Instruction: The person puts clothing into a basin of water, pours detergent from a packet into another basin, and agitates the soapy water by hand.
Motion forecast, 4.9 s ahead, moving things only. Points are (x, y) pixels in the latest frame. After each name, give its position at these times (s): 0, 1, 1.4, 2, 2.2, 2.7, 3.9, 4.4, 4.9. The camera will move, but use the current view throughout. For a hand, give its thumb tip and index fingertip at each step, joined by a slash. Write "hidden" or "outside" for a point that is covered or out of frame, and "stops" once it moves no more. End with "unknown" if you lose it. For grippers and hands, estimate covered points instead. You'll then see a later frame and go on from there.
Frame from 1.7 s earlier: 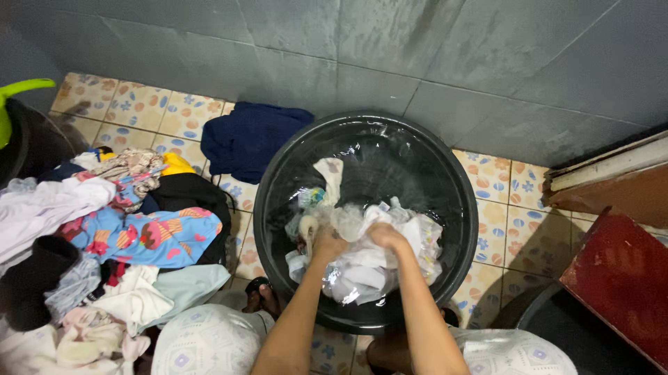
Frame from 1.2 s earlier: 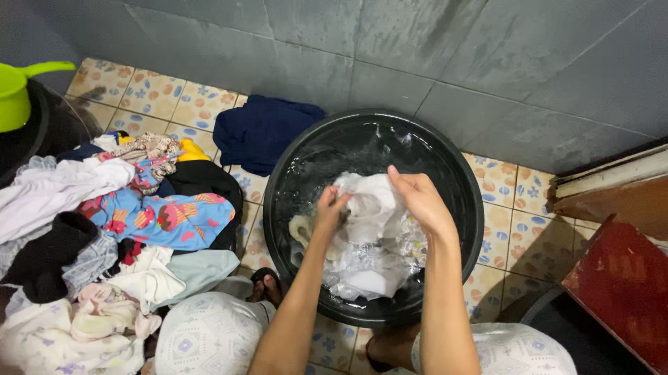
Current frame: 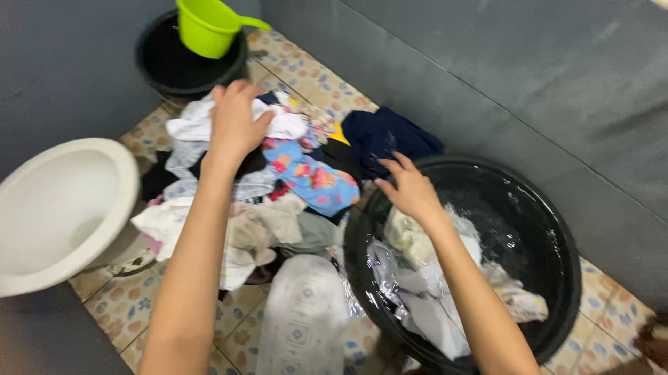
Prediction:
lavender-white garment: (204, 120) (391, 124) (475, 178) (484, 247) (457, 245) (455, 254) (445, 262) stops
small black sock: (248, 164) (248, 164) (248, 164) (248, 164) (248, 164) (248, 164) (239, 161) (368, 123) hidden
left hand: (275, 117)/(266, 92) (362, 139)/(351, 103) (427, 172)/(423, 159) (495, 245)/(516, 218) (485, 244)/(504, 219) (441, 189)/(448, 164) (222, 172)/(218, 150) (221, 170)/(217, 155) (216, 217)/(171, 193)
right hand: (379, 184)/(384, 163) (380, 148)/(397, 111) (528, 193)/(549, 189) (457, 247)/(472, 237) (436, 256)/(446, 248) (444, 252)/(453, 250) (234, 188)/(233, 140) (356, 115)/(380, 91) (243, 176)/(243, 141)

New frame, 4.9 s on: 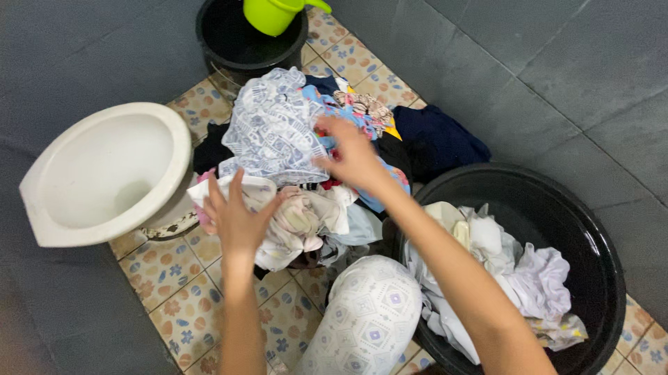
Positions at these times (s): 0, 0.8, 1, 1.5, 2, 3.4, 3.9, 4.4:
white garment with pastel print: (245, 198) (240, 183) (292, 168) (490, 225) (533, 222) (469, 256) (457, 248) hidden
pale pink garment: (301, 217) (281, 191) (337, 180) (571, 244) (614, 288) (527, 281) (536, 275) (517, 260)
left hand: (287, 199)/(246, 168) (266, 211)/(245, 189) (313, 200)/(298, 169) (522, 203)/(528, 195) (574, 195)/(591, 184) (454, 293)/(446, 275) (471, 212)/(472, 196) (329, 147)/(328, 129)
right hand: (317, 160)/(323, 123) (300, 195)/(290, 147) (353, 213)/(353, 139) (633, 221)/(601, 202) (658, 285)/outside (486, 254)/(501, 250) (470, 258)/(480, 243) (368, 178)/(371, 159)

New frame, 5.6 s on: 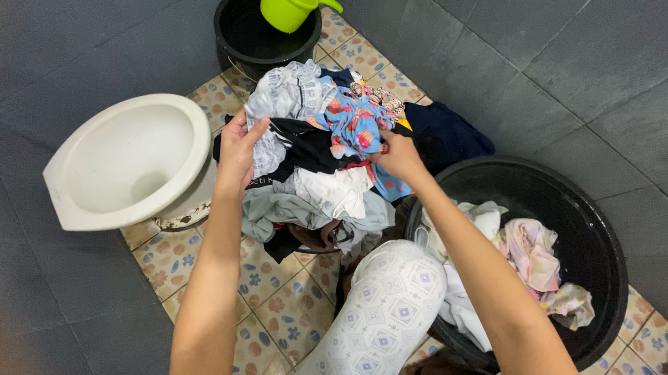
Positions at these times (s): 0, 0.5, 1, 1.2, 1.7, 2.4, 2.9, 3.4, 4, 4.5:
blue cupcake-print garment: (355, 127) (340, 128) (359, 118) (332, 110) (301, 74) (355, 158) stops
grey-blue patterned garment: (282, 104) (282, 106) (287, 110) (276, 100) (269, 157) (294, 118) (281, 146) stops
large off-white garment: (334, 191) (334, 191) (344, 191) (342, 175) (579, 128) (556, 222) (483, 242) (487, 244) (464, 256) (494, 264)
left hand: (269, 122)/(266, 105) (336, 151)/(334, 111) (335, 167)/(349, 131) (312, 136)/(314, 113) (289, 107)/(283, 87) (350, 197)/(360, 153) (509, 241)/(541, 209) (466, 280)/(476, 246) (438, 267)/(434, 257) (501, 255)/(512, 248)
right hand: (368, 158)/(378, 126) (343, 133)/(337, 129) (361, 185)/(367, 148) (381, 173)/(382, 157) outside (644, 190)/(652, 173) (478, 260)/(499, 234) (462, 286)/(484, 264) (453, 292)/(461, 286) (486, 284)/(493, 279)

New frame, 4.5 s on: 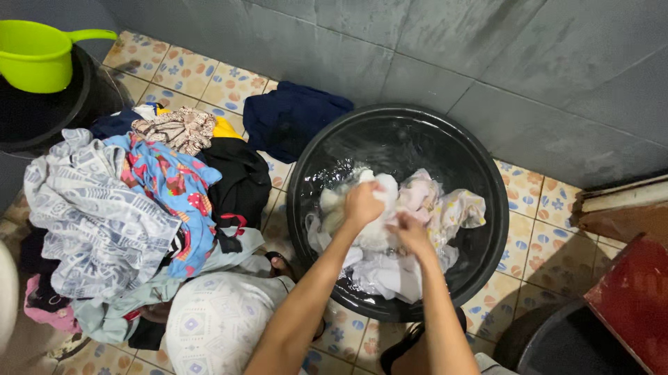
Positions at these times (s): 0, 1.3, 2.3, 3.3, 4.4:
large off-white garment: (374, 214) (391, 202) stops
left hand: (375, 202)/(382, 190) (380, 232)/(373, 226) (496, 284)/(503, 250) (551, 374)/(563, 357) outside
right hand: (388, 229)/(394, 219) (396, 248)/(402, 233) (546, 276)/(559, 254) outside outside

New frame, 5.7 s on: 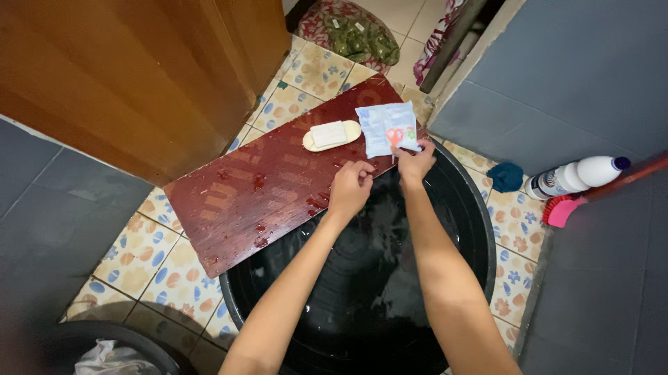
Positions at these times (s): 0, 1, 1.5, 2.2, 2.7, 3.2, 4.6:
pale blue detergent packet: (387, 127) (383, 210) (363, 318) (380, 283) (398, 291) (388, 319) (375, 329)
small pink-handled scissors: (395, 139) (380, 193) (364, 306) (313, 312) (331, 336) hidden (328, 365)
left hand: (369, 177)/(369, 170) (374, 189)/(383, 179) (363, 284)/(369, 269) (309, 294)/(310, 275) (334, 318)/(346, 307) (389, 341)/(385, 334) (348, 327)/(345, 311)
right hand: (392, 149)/(419, 141) (387, 188)/(395, 176) (372, 268)/(374, 254) (399, 271)/(388, 252) (399, 287)/(386, 274) (399, 292)/(365, 285) (377, 319)/(362, 297)

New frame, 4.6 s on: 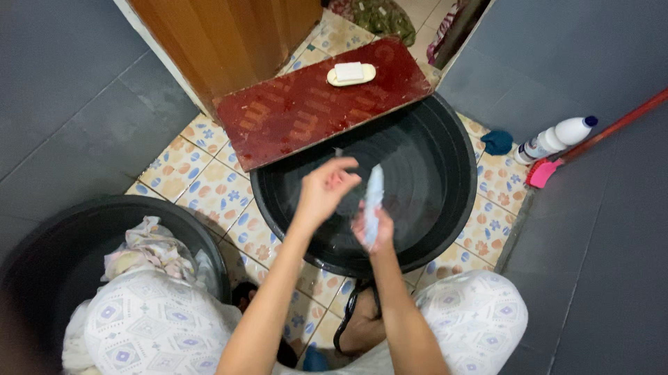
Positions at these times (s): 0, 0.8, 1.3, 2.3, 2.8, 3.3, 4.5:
pale blue detergent packet: (373, 205) (387, 183) (394, 181) (387, 184) (385, 185) (383, 184) (372, 191)
small pink-handled scissors: (336, 177) (340, 202) (336, 203) (340, 202) (339, 201) (340, 201) (334, 196)
left hand: (352, 180)/(349, 167) (337, 206)/(339, 197) (333, 211)/(338, 197) (335, 204)/(342, 193) (337, 206)/(343, 193) (338, 202)/(345, 191) (334, 201)/(342, 186)
right hand: (375, 209)/(363, 194) (378, 200)/(385, 177) (383, 199)/(392, 175) (373, 203)/(380, 178) (376, 206)/(381, 180) (373, 206)/(377, 180) (363, 213)/(367, 186)

